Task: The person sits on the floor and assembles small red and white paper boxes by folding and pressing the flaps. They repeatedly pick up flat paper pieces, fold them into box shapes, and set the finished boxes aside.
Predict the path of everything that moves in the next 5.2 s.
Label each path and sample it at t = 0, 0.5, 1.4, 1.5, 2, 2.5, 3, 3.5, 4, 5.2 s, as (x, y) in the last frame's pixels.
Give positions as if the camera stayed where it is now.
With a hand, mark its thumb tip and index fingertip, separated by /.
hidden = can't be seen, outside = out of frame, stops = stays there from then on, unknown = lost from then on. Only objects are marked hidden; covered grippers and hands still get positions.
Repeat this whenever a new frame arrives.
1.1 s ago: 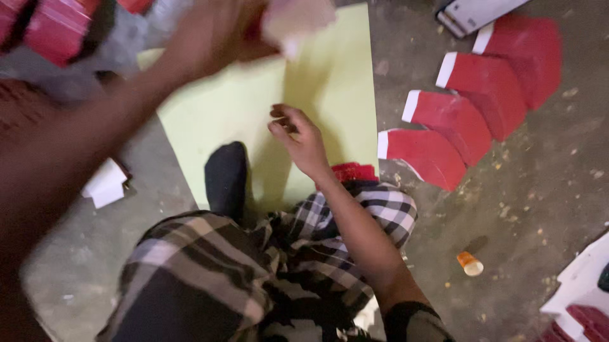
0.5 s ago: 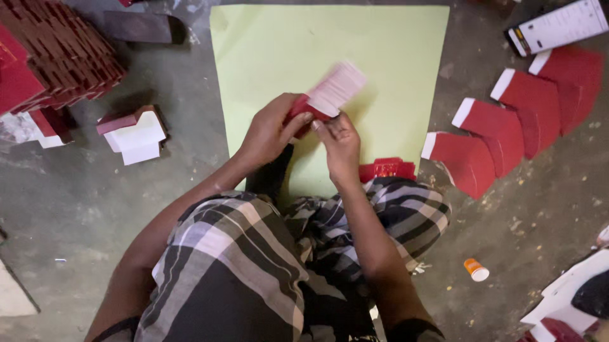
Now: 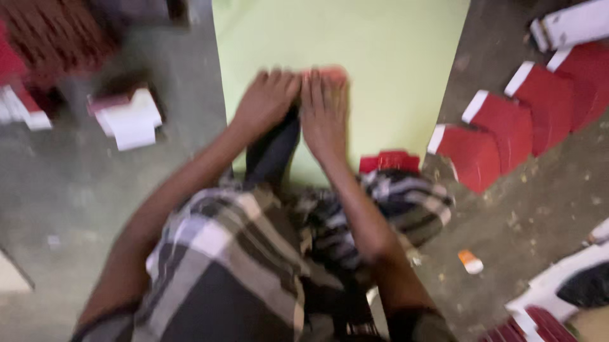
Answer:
stack of red and white paper box blanks: (319, 78) (326, 100) (345, 107) (344, 113) (359, 110) (319, 101) (317, 103) (313, 113) (308, 112) (311, 107)
left hand: (290, 97)/(294, 79) (316, 111)/(322, 101) (320, 124)/(328, 117) (321, 122)/(327, 115) (330, 117)/(336, 107) (303, 96)/(305, 82) (304, 103)/(310, 80) (299, 136)/(308, 107) (303, 138)/(310, 103) (299, 134)/(308, 102)
right hand: (300, 110)/(316, 80) (330, 111)/(330, 117) (338, 119)/(339, 116) (338, 120)/(341, 115) (341, 118)/(343, 115) (353, 134)/(349, 120) (360, 122)/(352, 114) (357, 102)/(352, 103) (346, 101)/(349, 97) (342, 99)/(347, 91)

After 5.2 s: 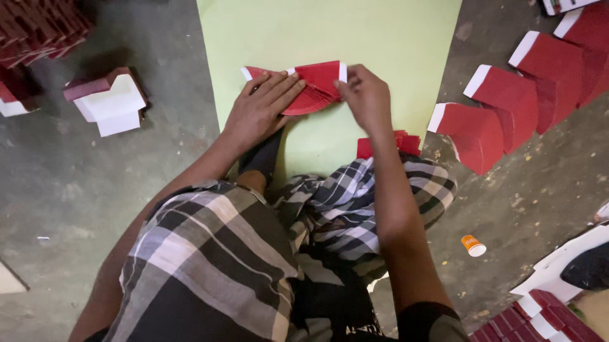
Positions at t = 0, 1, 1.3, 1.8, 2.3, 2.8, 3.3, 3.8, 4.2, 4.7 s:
left hand: (293, 116)/(301, 81) (302, 122)/(302, 81) (299, 119)/(301, 82) (297, 123)/(298, 86) (295, 125)/(296, 88) (294, 127)/(294, 87) (295, 125)/(292, 85) stops
right hand: (337, 78)/(342, 69) (334, 81)/(341, 72) (338, 79)/(339, 70) (334, 82)/(339, 78) (331, 83)/(344, 87) (331, 82)/(336, 79) (325, 81)/(330, 79) (328, 76)/(335, 85) (322, 78)/(330, 77) (327, 76)/(333, 79)

